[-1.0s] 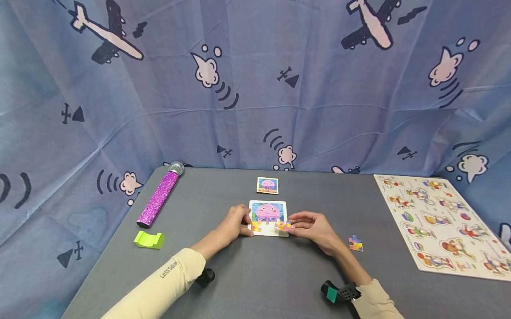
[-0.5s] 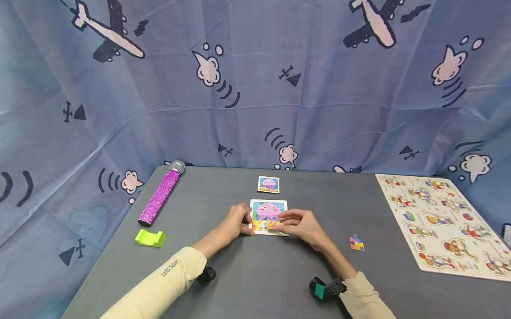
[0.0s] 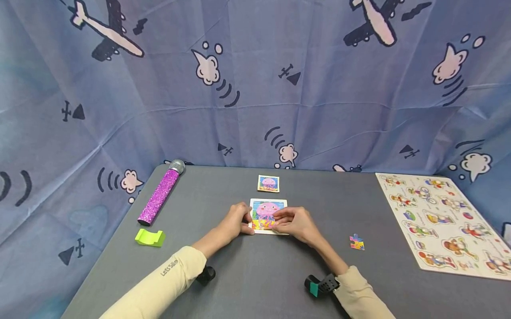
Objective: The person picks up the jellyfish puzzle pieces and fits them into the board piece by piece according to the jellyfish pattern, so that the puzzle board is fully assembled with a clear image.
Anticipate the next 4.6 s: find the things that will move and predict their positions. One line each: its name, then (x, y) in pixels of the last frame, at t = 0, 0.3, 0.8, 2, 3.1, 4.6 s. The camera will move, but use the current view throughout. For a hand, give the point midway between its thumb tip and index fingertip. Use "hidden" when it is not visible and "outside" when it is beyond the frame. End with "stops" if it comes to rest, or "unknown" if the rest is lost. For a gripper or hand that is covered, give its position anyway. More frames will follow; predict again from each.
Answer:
right hand: (281, 223) (280, 223) (280, 223) (279, 220) (335, 218) (363, 232)

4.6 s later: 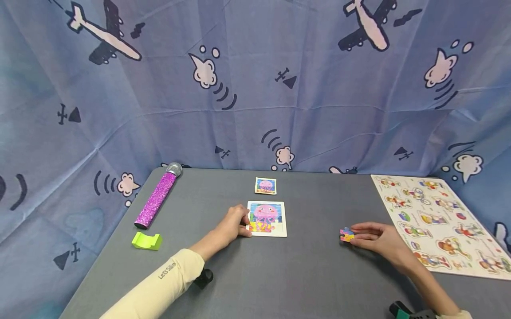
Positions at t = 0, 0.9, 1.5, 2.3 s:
blue, purple and yellow jigsaw piece: (347, 235) (317, 227) (296, 222) (278, 227)
right hand: (359, 233) (329, 226) (309, 223) (289, 225)

